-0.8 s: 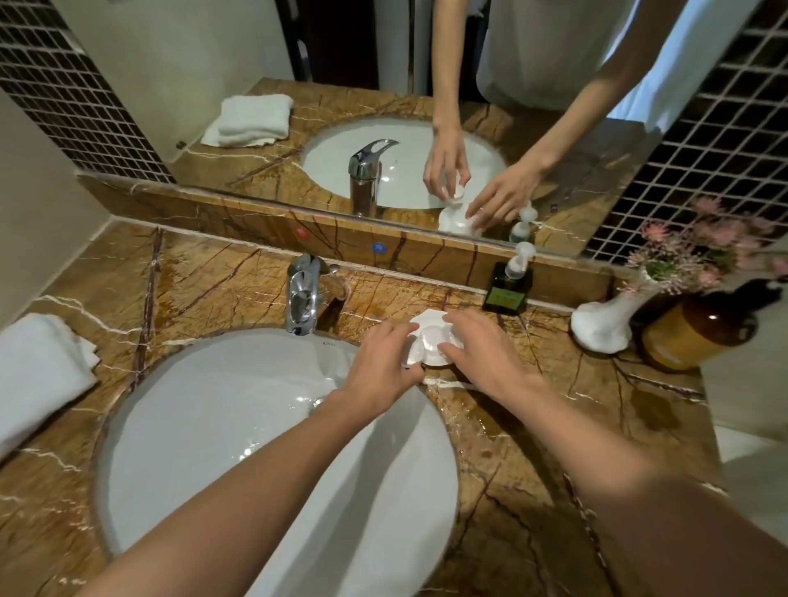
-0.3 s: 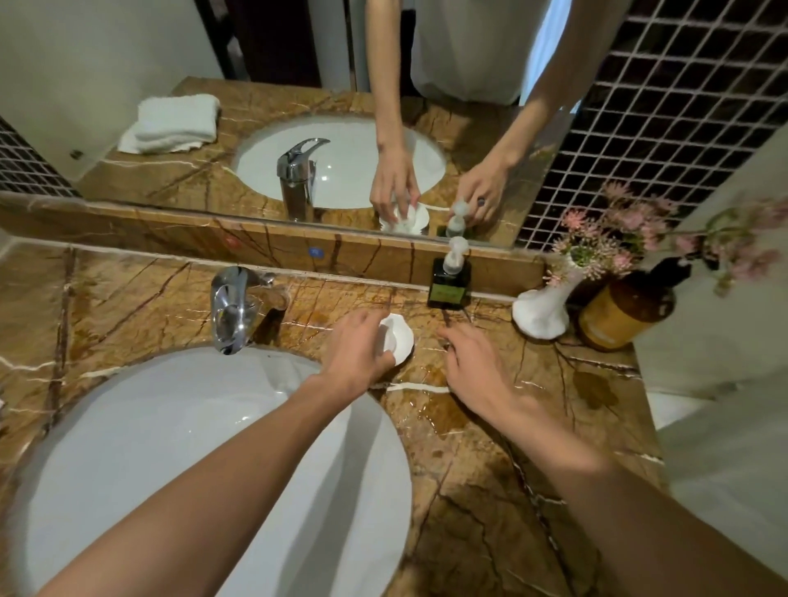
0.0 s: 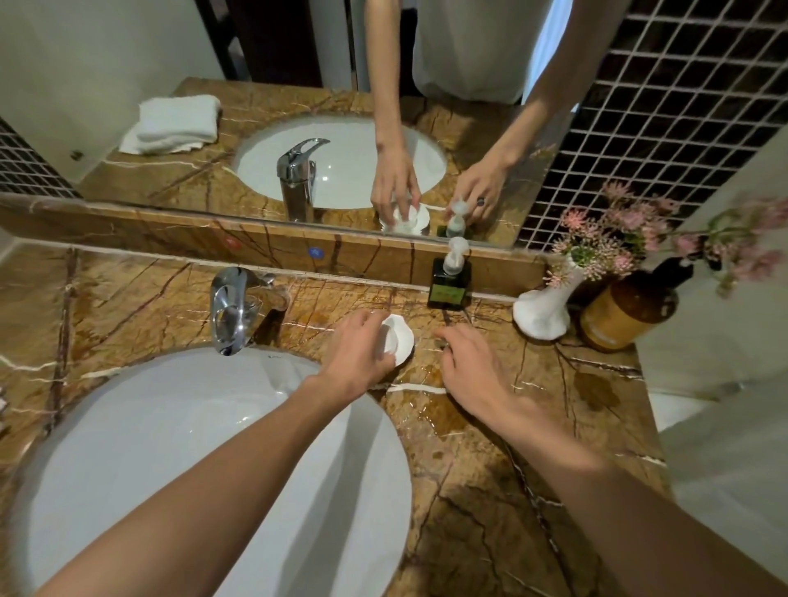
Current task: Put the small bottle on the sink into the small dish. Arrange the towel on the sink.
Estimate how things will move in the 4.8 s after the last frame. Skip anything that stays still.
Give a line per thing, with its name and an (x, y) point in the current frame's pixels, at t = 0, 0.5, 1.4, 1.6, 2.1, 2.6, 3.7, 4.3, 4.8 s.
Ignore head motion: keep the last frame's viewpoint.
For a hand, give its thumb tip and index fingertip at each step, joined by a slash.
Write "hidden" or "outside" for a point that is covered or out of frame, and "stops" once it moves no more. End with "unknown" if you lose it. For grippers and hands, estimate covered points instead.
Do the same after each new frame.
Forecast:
left hand: (395, 353)/(386, 310) (389, 352)/(385, 315) (320, 391)/(317, 354) (251, 433)/(242, 390) outside outside outside outside outside
right hand: (446, 349)/(433, 327) (443, 355)/(429, 333) (351, 384)/(344, 353) (284, 430)/(279, 387) (82, 517)/(85, 465) outside outside outside outside

